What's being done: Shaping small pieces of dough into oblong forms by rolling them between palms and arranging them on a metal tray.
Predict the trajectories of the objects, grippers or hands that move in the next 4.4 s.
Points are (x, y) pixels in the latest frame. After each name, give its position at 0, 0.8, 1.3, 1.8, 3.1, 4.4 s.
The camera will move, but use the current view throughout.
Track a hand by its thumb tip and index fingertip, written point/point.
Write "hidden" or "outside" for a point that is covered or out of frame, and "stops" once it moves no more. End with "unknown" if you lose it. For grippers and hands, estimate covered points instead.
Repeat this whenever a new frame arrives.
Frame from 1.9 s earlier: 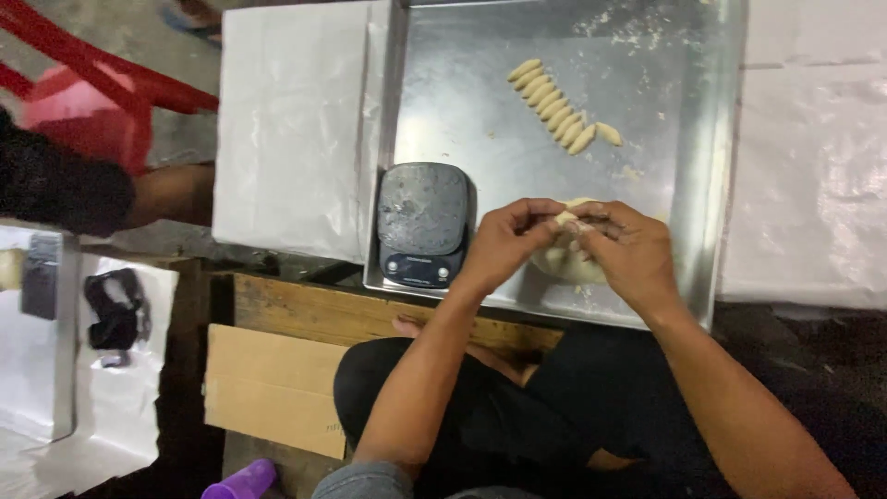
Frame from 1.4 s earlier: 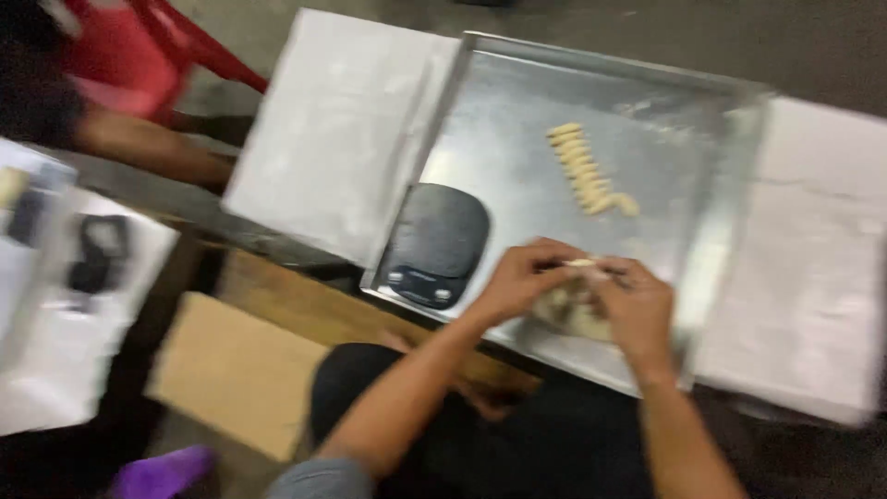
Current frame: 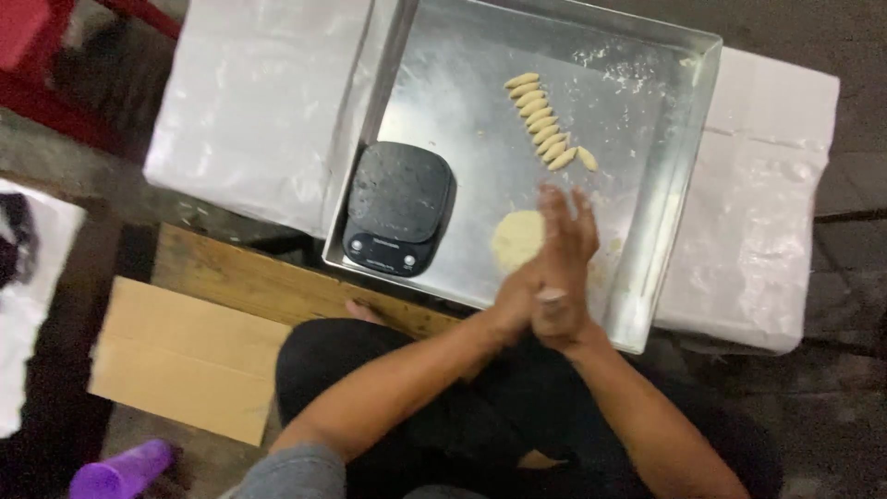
left hand: (553, 230)/(571, 245) (556, 260)/(566, 245) (593, 212)/(637, 166) (628, 268)/(678, 205) (636, 258)/(623, 187) (551, 192)/(578, 161)
right hand: (546, 302)/(545, 200) (565, 295)/(588, 197) (562, 306)/(592, 226) (683, 308)/(732, 198) (700, 271)/(669, 175) (612, 210)/(618, 178)

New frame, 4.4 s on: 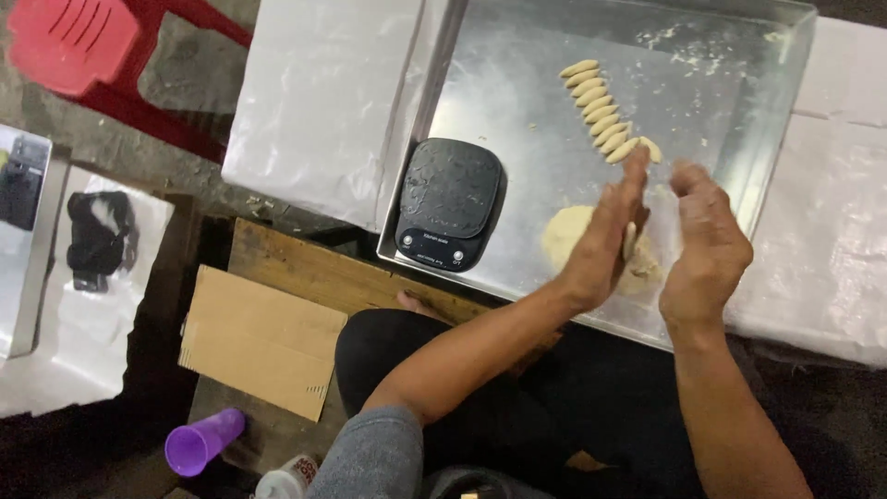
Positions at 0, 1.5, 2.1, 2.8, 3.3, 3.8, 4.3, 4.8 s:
small oblong dough piece: (629, 240) (605, 216) (613, 215) (629, 189) (676, 138) (657, 135) (660, 142) (660, 142)
left hand: (611, 187)/(642, 153) (564, 173)/(614, 119) (565, 164)/(624, 120) (640, 192)/(636, 180) (608, 161)/(607, 142) (607, 159)/(609, 145) (605, 159)/(606, 144) (623, 222)/(621, 188)
right hand: (679, 207)/(689, 171) (595, 236)/(615, 199) (605, 233)/(628, 226) (625, 212)/(643, 196) (680, 149)/(683, 139) (660, 141)/(667, 137) (683, 142)/(679, 137) (642, 276)/(651, 249)

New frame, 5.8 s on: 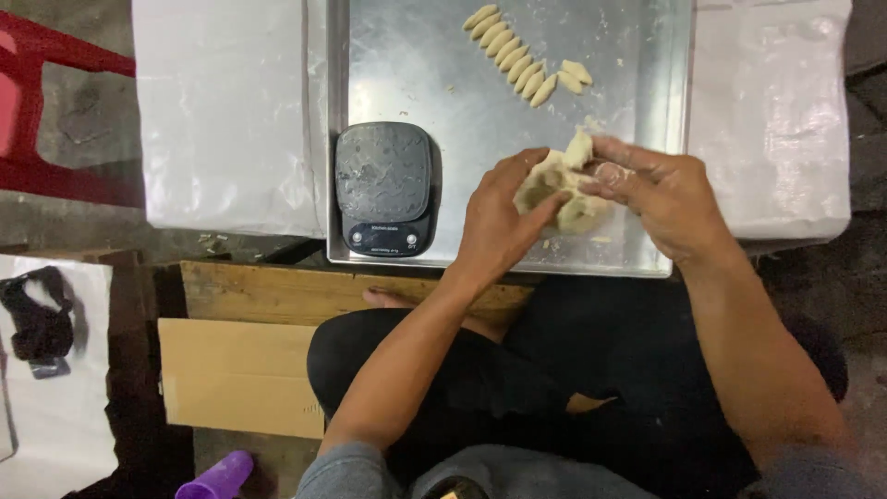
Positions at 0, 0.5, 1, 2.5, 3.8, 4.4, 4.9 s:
small oblong dough piece: (578, 148) (439, 128) (408, 151) (569, 174) hidden hidden hidden
left hand: (565, 195)/(549, 152) (447, 134)/(439, 129) (393, 151)/(393, 139) (557, 176)/(556, 162) (545, 173)/(588, 150) (556, 164)/(576, 129) (609, 160)/(640, 105)
right hand: (598, 174)/(596, 146) (610, 144)/(599, 149) (608, 144)/(604, 139) (557, 184)/(571, 164) (565, 262)/(563, 135) (573, 195)/(596, 88) (631, 251)/(675, 104)

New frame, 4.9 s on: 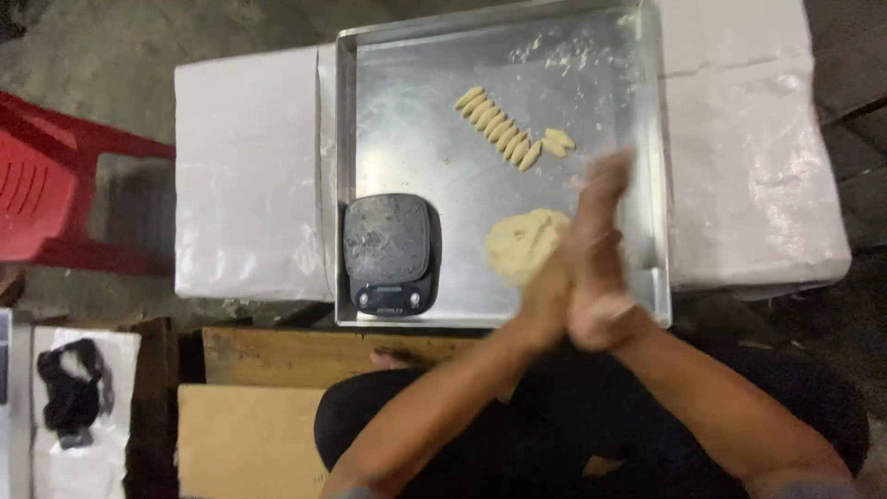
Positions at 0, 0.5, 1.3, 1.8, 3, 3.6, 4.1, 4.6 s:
small oblong dough piece: hidden hidden hidden hidden (588, 253) (610, 234) (547, 190) (577, 121)
left hand: (569, 224)/(596, 173) (576, 248)/(597, 192) (608, 264)/(569, 165) (556, 271)/(554, 183) (486, 198)/(566, 158) (606, 250)/(611, 233) (543, 194)/(542, 184) (487, 173)/(495, 163)
right hand: (588, 309)/(613, 177) (593, 213)/(587, 161) (674, 287)/(660, 183) (638, 216)/(618, 140) (651, 171)/(630, 125) (676, 165)/(630, 124) (548, 209)/(558, 176) (583, 127)/(583, 120)

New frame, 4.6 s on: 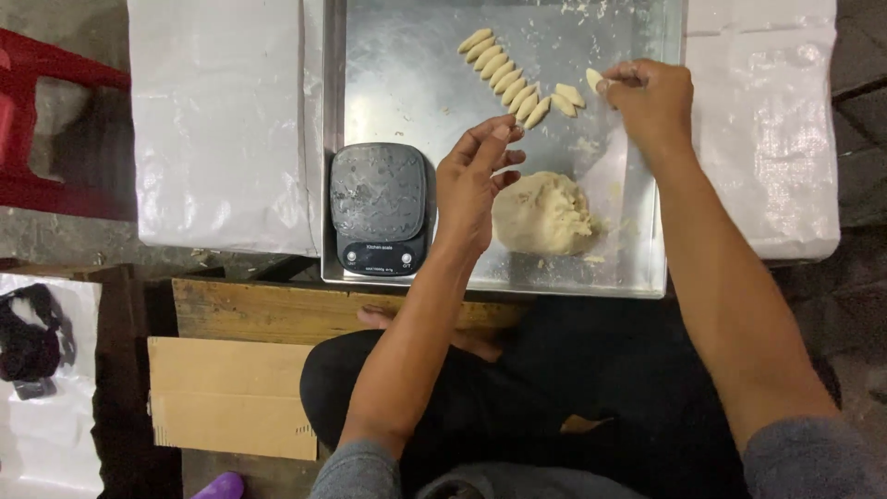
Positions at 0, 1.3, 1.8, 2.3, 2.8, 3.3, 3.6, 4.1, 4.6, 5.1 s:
small oblong dough piece: hidden hidden hidden (590, 232) (550, 208) (402, 181) (424, 173) (553, 199) (559, 199) (553, 192)
left hand: (502, 131)/(509, 121) (488, 149)/(475, 158) (547, 251)/(552, 199) (553, 237)/(562, 197) (560, 212)/(549, 193) (386, 176)/(381, 192) (429, 181)/(416, 174) (546, 201)/(547, 189) (554, 204)/(555, 186) (552, 194)/(547, 181)
right hand: (600, 87)/(600, 79) (586, 205)/(585, 175) (577, 232)/(578, 211) (591, 243)/(592, 219) (598, 212)/(586, 179) (617, 171)/(607, 167) (572, 193)/(573, 181) (565, 204)/(569, 184) (566, 198)/(573, 188) (558, 207)/(560, 196)

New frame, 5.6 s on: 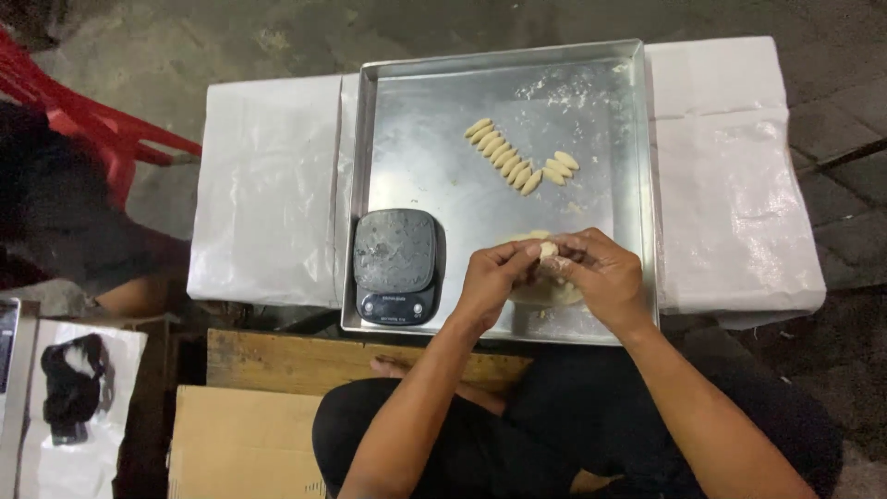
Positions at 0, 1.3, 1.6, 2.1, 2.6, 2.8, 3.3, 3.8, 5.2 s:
left hand: (536, 244)/(540, 244) (503, 275)/(541, 250) (549, 299)/(575, 285) (521, 297)/(544, 259) (533, 274)/(554, 269) (516, 266)/(529, 260) (513, 288)/(530, 259) (519, 300)/(548, 268) (481, 288)/(507, 245)
right hand: (545, 257)/(553, 238) (503, 322)/(518, 233) (529, 342)/(546, 259) (529, 302)/(544, 222) (485, 322)/(497, 230) (501, 338)/(507, 241) (487, 308)/(491, 228) (506, 357)/(510, 266) (523, 272)/(522, 218)

